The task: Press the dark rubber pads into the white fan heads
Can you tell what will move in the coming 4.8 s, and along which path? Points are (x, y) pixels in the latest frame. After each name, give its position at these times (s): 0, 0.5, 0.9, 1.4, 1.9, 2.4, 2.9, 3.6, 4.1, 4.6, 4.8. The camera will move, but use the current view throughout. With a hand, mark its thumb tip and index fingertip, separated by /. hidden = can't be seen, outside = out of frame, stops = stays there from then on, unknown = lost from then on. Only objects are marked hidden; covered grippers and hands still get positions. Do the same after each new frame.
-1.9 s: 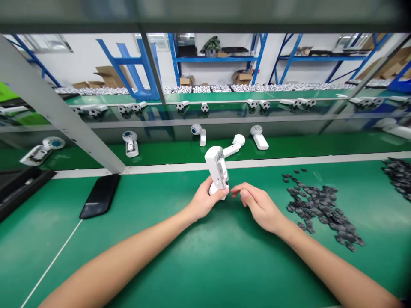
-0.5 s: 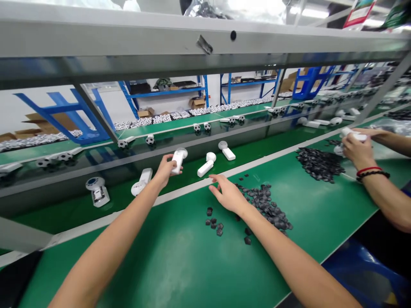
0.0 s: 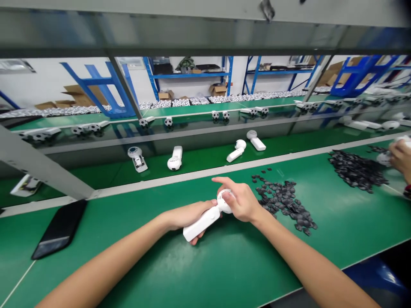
dark rubber pad: hidden hidden hidden (228, 188) (216, 191) (208, 197) (206, 197) (208, 200) (204, 198) stops
left hand: (217, 201)/(219, 217) (216, 222)/(217, 211) (210, 210)/(208, 193) (208, 203)/(206, 185) (202, 188)/(204, 186) (212, 199)/(206, 186) (213, 200)/(206, 189) (211, 203)/(207, 188) (202, 189)/(204, 187) stops
right hand: (222, 191)/(213, 182) (230, 184)/(223, 185) (231, 192)/(228, 195) (231, 188)/(227, 189) (218, 191)/(218, 192) (208, 199)/(212, 200) (210, 199)/(205, 186) (217, 192)/(213, 190) (234, 195)/(230, 192) (239, 206)/(239, 203) (239, 205)/(240, 203)

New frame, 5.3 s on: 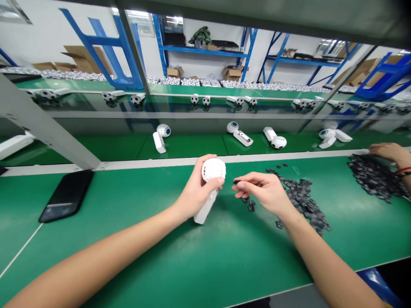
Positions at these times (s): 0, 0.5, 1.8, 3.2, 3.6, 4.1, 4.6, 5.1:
white handheld fan: (210, 188) (221, 184) (218, 179) (214, 176) (214, 179) (212, 176) (208, 174) (206, 161)
dark rubber pad: (236, 181) (233, 189) hidden hidden hidden hidden hidden hidden
dark rubber pad: hidden hidden (236, 197) (222, 194) (222, 195) hidden hidden hidden
left hand: (224, 179)/(217, 160) (240, 203)/(228, 168) (231, 195)/(229, 167) (229, 207)/(222, 177) (230, 206)/(222, 179) (222, 193)/(219, 174) (220, 188)/(215, 171) (216, 188)/(214, 170)
right hand: (237, 184)/(234, 183) (230, 192)/(236, 196) (237, 197)/(242, 197) (219, 199)/(229, 199) (219, 198)/(228, 194) (237, 182)/(231, 186) (246, 201)/(246, 201) (247, 193)/(244, 195)

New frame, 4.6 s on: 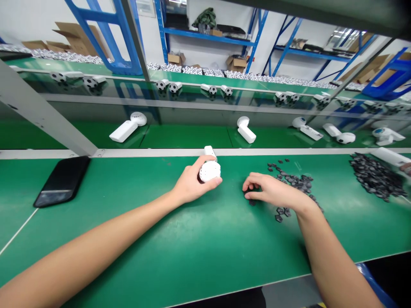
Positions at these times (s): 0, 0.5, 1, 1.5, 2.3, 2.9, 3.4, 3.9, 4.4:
white handheld fan: (209, 166) (207, 152) (208, 153) (205, 152) (214, 157) (215, 158) (214, 159) (210, 160) (213, 158)
dark rubber pad: hidden (241, 188) (239, 183) (238, 183) (224, 180) (223, 183) hidden hidden hidden
dark rubber pad: hidden hidden hidden hidden hidden hidden hidden (249, 193) (234, 180)
left hand: (221, 180)/(216, 163) (218, 180)/(215, 162) (218, 180)/(216, 162) (218, 179)/(214, 160) (220, 188)/(226, 169) (230, 194)/(227, 174) (224, 183)/(224, 174) (219, 175)/(219, 168) (221, 185)/(220, 165)
right hand: (246, 194)/(246, 194) (249, 186)/(244, 188) (241, 183)/(240, 185) (240, 187)/(238, 182) (225, 182)/(228, 184) (222, 186)/(228, 192) (240, 174)/(237, 183) (248, 192)/(256, 194) (236, 182)/(235, 183)

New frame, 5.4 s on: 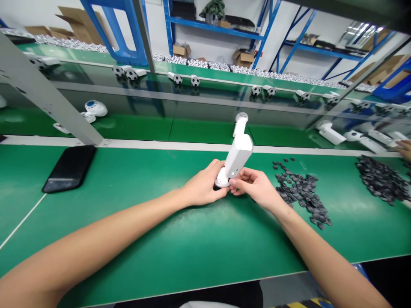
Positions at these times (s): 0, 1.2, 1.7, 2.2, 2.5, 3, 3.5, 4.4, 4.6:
white handheld fan: (234, 162) (220, 137) (174, 121) (199, 120) stops
white handheld fan: (85, 116) (85, 116) (85, 116) (132, 110) (191, 118) (218, 189) (219, 190) (215, 194) (215, 194)
dark rubber pad: (229, 181) (206, 161) hidden hidden hidden hidden hidden hidden hidden
dark rubber pad: hidden (256, 193) (255, 193) (233, 188) (230, 184) (231, 182) (227, 178) hidden hidden
left hand: (227, 189)/(232, 172) (212, 149)/(210, 147) (177, 123)/(170, 127) (154, 107)/(150, 104) (193, 112)/(195, 121) (229, 163)/(222, 158) (232, 168)/(225, 159) (236, 182)/(229, 169) (236, 182)/(229, 170)
right hand: (230, 182)/(233, 183) (257, 201)/(261, 194) (256, 197)/(266, 203) (236, 188)/(238, 196) (233, 186)/(233, 192) (236, 184)/(235, 186) (229, 178)/(232, 182) (259, 168)/(256, 173) (262, 188)/(266, 189)

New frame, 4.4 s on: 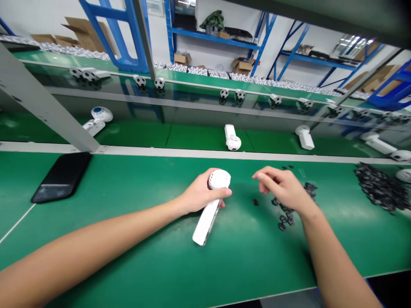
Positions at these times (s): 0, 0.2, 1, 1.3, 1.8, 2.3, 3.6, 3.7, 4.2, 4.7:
white handheld fan: (211, 206) (211, 206) (224, 172) (230, 179) (234, 183) (238, 190) (142, 187) (140, 188) (145, 196) (147, 195)
dark rubber pad: hidden hidden (239, 186) (240, 189) (241, 193) hidden (143, 189) (141, 189) (142, 204) (146, 210)
bunch of dark rubber pads: (299, 198) (299, 198) (299, 198) (299, 198) (299, 198) (299, 198) (293, 191) (281, 187) (233, 187) (229, 195)
left hand: (234, 192)/(227, 177) (234, 192)/(227, 178) (236, 178)/(226, 156) (239, 193)/(231, 160) (249, 208)/(236, 166) (245, 212)/(238, 171) (164, 192)/(169, 189) (164, 192)/(169, 188) (166, 200)/(171, 189) (170, 203)/(151, 166)
right hand: (258, 177)/(255, 182) (261, 198)/(265, 199) (240, 187)/(238, 188) (241, 191)/(241, 198) (237, 193)/(243, 205) (234, 204)/(238, 174) (276, 193)/(287, 180) (266, 192)/(276, 177) (213, 195)/(219, 170) (228, 188)/(223, 187)

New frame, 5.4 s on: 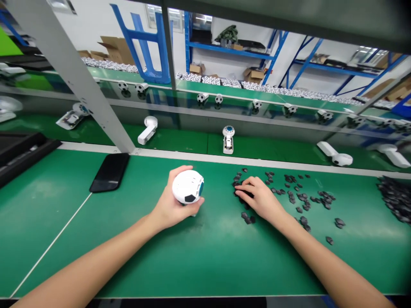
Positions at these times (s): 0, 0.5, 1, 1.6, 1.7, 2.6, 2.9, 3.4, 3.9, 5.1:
white handheld fan: (188, 188) (186, 190) (189, 185) (197, 188) (198, 188) (206, 192) (208, 192) (201, 185) (199, 181) (208, 179)
dark rubber pad: (190, 198) (183, 194) hidden hidden hidden hidden hidden hidden hidden hidden
dark rubber pad: hidden hidden (250, 179) (249, 175) (242, 183) (216, 211) (214, 213) hidden hidden hidden
dark rubber pad: hidden hidden hidden hidden hidden hidden hidden hidden (246, 178) (217, 208)
left hand: (202, 201)/(191, 169) (196, 199)/(192, 179) (202, 197)/(191, 174) (206, 207)/(202, 181) (208, 209)/(201, 183) (226, 223)/(212, 191) (224, 222)/(212, 191) (211, 205)/(207, 186) (210, 197)/(203, 178) (226, 223)/(221, 196)
right hand: (238, 192)/(234, 189) (251, 173)/(249, 176) (251, 178)/(250, 179) (250, 175)/(250, 177) (243, 183)/(243, 184) (212, 215)/(222, 220) (213, 214)/(225, 218) (250, 178)/(245, 176) (248, 176)/(248, 181) (215, 211)/(228, 219)

